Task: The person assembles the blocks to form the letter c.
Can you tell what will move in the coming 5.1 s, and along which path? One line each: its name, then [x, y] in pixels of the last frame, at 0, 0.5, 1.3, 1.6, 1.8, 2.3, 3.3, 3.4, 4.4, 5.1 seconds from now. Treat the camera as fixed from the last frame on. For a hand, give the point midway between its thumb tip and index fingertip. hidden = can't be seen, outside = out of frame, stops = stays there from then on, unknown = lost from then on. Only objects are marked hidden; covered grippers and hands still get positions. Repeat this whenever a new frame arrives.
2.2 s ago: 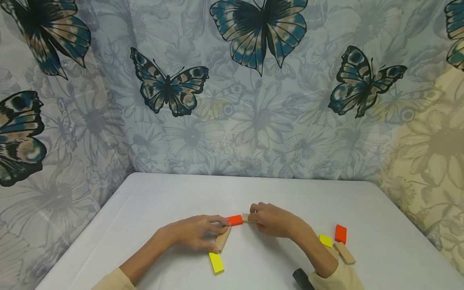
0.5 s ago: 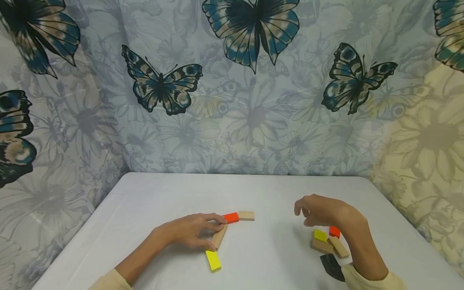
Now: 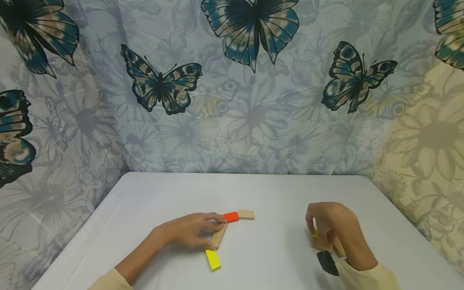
plain wooden block: [320, 244] [320, 245] [321, 246] [320, 244] [319, 243] [305, 231] [268, 235] [267, 236] [241, 255] [231, 272]

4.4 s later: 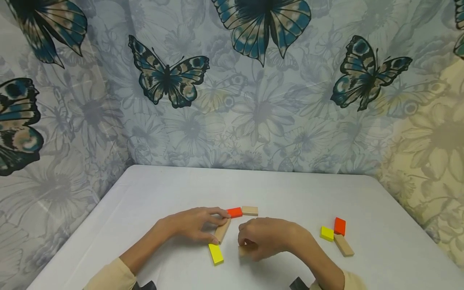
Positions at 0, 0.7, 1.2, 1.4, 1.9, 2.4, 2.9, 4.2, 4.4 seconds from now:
plain wooden block: [245, 251] [235, 268] [230, 269] [228, 269] [227, 269] [227, 269] [227, 269] stops
right hand: [257, 256] [245, 270] [245, 270] [240, 272] [238, 273] [239, 273] [238, 273] [272, 229] [279, 225]

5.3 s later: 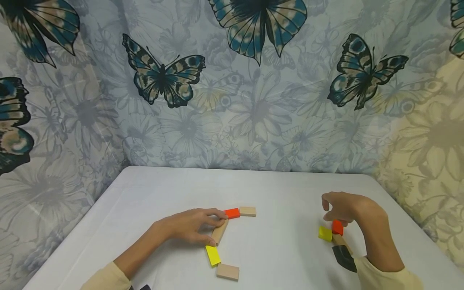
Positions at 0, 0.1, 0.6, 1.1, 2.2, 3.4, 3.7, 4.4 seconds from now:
red block: [338, 227] [338, 227] [338, 229] [330, 222] [313, 207] [289, 204] [280, 208] [268, 214]
right hand: [332, 218] [337, 220] [341, 225] [337, 220] [321, 210] [293, 209] [286, 213] [274, 217]

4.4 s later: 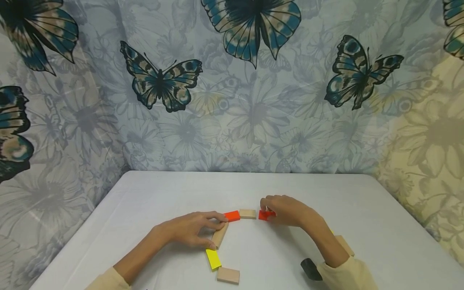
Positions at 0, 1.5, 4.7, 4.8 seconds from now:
plain wooden block: [345, 246] [345, 246] [345, 237] [344, 234]
right hand: [274, 218] [271, 219] [352, 228] [350, 227]

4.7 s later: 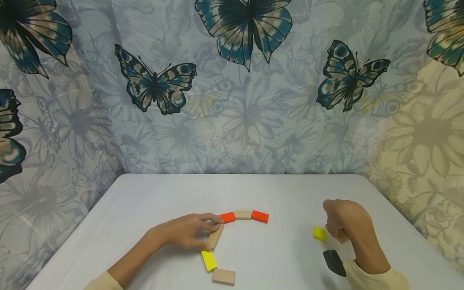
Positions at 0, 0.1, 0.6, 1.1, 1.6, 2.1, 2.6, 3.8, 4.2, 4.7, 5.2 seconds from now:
plain wooden block: [337, 234] [335, 231] [304, 221] [277, 229] [261, 246] [250, 272] [247, 276] stops
right hand: [344, 226] [342, 225] [314, 224] [288, 237] [273, 253] [259, 273] [257, 273] [255, 277] [254, 277] [256, 273] [274, 249]

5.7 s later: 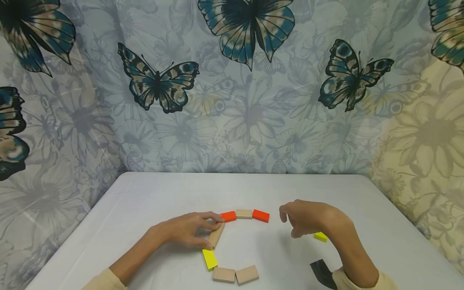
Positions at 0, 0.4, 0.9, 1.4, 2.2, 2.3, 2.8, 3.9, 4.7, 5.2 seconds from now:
yellow block: [320, 236] [320, 236] [320, 236] [319, 234] [320, 235] [319, 234] [313, 230] [273, 251] [261, 268] [260, 270]
right hand: [295, 232] [313, 227] [325, 230] [328, 233] [326, 233] [325, 232] [319, 229] [285, 255] [272, 271] [268, 271]

